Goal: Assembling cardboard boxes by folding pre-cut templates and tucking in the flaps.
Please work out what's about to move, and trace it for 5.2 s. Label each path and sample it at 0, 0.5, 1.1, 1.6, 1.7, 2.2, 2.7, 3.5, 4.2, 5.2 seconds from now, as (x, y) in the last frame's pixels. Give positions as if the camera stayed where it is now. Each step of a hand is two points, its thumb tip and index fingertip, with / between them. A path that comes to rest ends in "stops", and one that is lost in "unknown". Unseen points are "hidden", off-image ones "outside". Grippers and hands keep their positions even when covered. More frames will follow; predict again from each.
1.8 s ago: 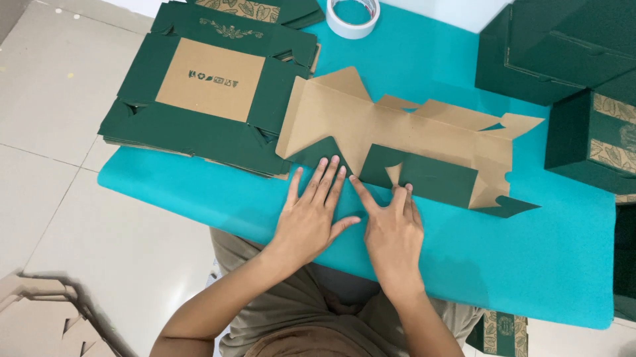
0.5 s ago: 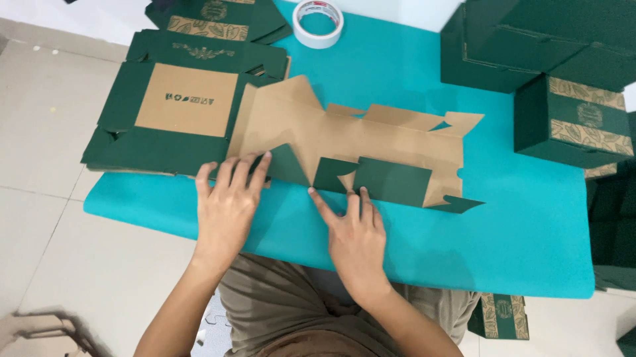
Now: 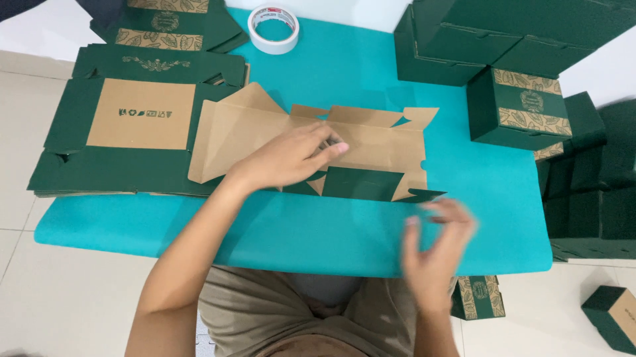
green cardboard box template: (318, 139) (325, 143) (318, 142) (314, 142) (315, 141) (316, 145) (321, 145) (317, 146) (324, 144) (344, 142)
left hand: (339, 149)/(332, 149) (361, 183)/(362, 181) (356, 183)/(363, 183) (356, 183)/(363, 186) (356, 183)/(363, 187) (288, 186)/(306, 153) (301, 196)/(304, 195) (343, 196)/(342, 193) (355, 188)/(354, 189) (360, 190)/(370, 192)
right hand: (411, 222)/(424, 206) (425, 194)/(432, 192) (408, 185)/(414, 185) (389, 190)/(394, 186) (383, 191)/(388, 188) (385, 188)/(392, 168) (390, 187)/(389, 189) (382, 189)/(380, 197) (382, 191)/(380, 197) (417, 181)/(408, 176)

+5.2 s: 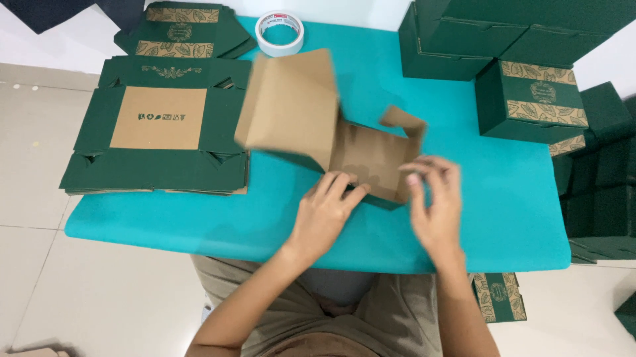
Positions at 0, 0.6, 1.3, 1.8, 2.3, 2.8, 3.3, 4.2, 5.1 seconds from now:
green cardboard box template: (338, 139) (364, 135) (359, 129) (356, 134) (362, 134) (359, 135) (356, 136) (358, 138) (361, 137)
left hand: (354, 186)/(365, 187) (308, 145)/(330, 127) (326, 188)/(321, 177) (318, 179)/(313, 168) (332, 193)/(330, 180) (331, 197)/(332, 175) (333, 201)/(329, 176) (311, 196)/(302, 192) (333, 188)/(334, 190)
right hand: (410, 176)/(402, 171) (379, 225)/(382, 196) (382, 170)/(380, 142) (394, 181)/(399, 183) (377, 176)/(385, 180) (374, 176)/(362, 175) (362, 182)/(353, 178) (348, 189)/(355, 191) (349, 189)/(352, 191)

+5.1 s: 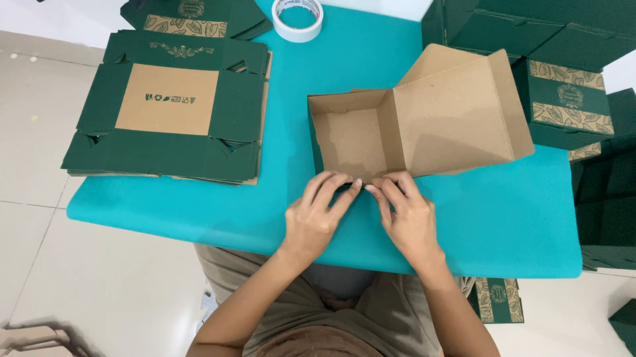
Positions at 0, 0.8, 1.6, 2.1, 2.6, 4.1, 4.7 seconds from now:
green cardboard box template: (390, 132) (373, 155) (370, 147) (374, 140) (377, 147) (371, 177) (367, 179)
left hand: (355, 184)/(356, 186) (318, 177)/(321, 144) (310, 146)/(309, 122) (328, 80)/(338, 37) (316, 110)/(333, 69) (310, 194)/(317, 159) (305, 199)/(319, 164)
right hand: (370, 185)/(372, 187) (414, 182)/(399, 180) (451, 151)/(447, 145) (442, 103)/(464, 46) (428, 127)/(482, 78) (432, 204)/(417, 179) (429, 230)/(406, 191)

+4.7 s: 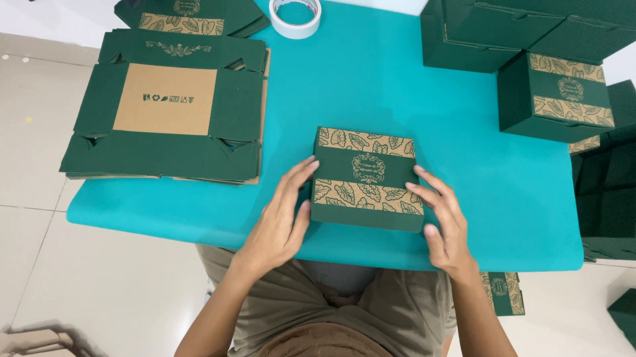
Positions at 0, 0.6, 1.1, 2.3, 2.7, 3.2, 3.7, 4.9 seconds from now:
green cardboard box template: (368, 176) (366, 172) (366, 170) (363, 168) (365, 170) (363, 170) (361, 172) (593, 132)
left hand: (305, 197)/(319, 161) (325, 209)/(331, 179) (323, 207)/(330, 179) (329, 215)/(331, 191) (333, 210)/(332, 199) (352, 157)/(353, 117) (352, 162)/(349, 120) (511, 182)/(520, 136)
right hand: (429, 225)/(406, 187) (411, 212)/(396, 193) (411, 211)/(394, 192) (409, 209)/(390, 192) (397, 218)/(389, 195) (371, 161)/(376, 124) (372, 163)/(388, 128) (626, 192)/(626, 167)

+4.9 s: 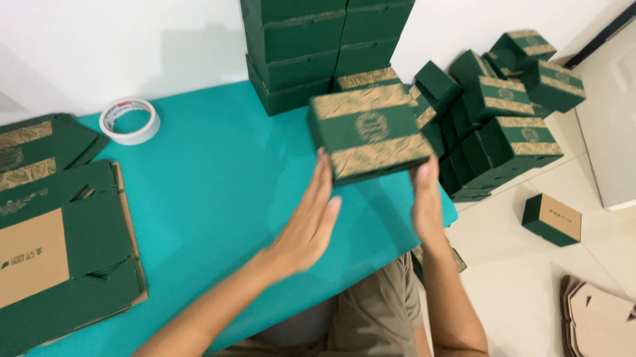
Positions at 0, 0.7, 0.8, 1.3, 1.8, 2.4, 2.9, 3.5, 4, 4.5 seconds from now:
green cardboard box template: (370, 134) (388, 93) (389, 93) (390, 91) (389, 89) (382, 75) stops
green cardboard box template: (25, 248) (25, 248) (25, 248) (25, 248) (25, 248) (25, 248) (14, 252) (14, 256) (5, 254) outside
left hand: (336, 199)/(328, 157) (369, 132)/(360, 102) (370, 131)/(361, 100) (371, 131)/(362, 98) (370, 134)/(359, 100) (122, 268)/(118, 238) (85, 340)/(87, 275) (36, 326)/(19, 291) (56, 335)/(48, 289) (64, 335)/(41, 296)
right hand: (424, 163)/(424, 138) (438, 95)/(440, 84) (435, 97)/(438, 85) (433, 97)/(439, 84) (431, 94)/(440, 89) (362, 179)/(366, 162) (241, 300)/(230, 262) (238, 300)/(227, 262) (234, 299)/(224, 261) (232, 302)/(225, 261)

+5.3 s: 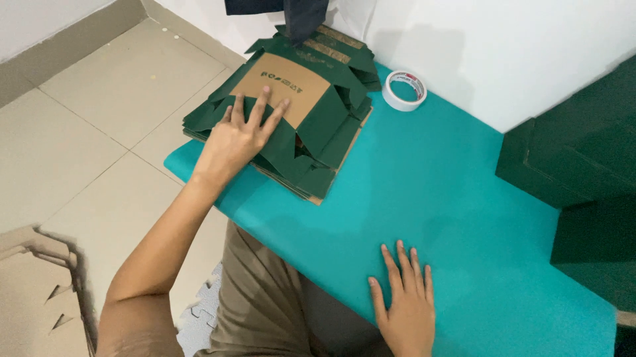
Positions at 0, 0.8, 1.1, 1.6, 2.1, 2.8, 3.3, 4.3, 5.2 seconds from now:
green cardboard box template: (281, 82) (434, 222) (429, 223) (437, 222) (442, 221) (442, 218) (457, 209) (454, 209) (439, 231)
left hand: (251, 122)/(284, 95) (364, 281)/(354, 311) (348, 300)/(336, 300) outside/(391, 287) (366, 276)/(379, 268) (376, 244)/(382, 224) (367, 268)/(391, 243) (359, 277)/(375, 250) (351, 291)/(374, 262)
right hand: (374, 281)/(388, 250) (454, 298)/(482, 267) (460, 301)/(472, 267) (378, 341)/(425, 274) (417, 313)/(412, 284) (429, 287)/(430, 258) (432, 294)/(430, 275) (419, 316)/(428, 289) (412, 343)/(418, 298)

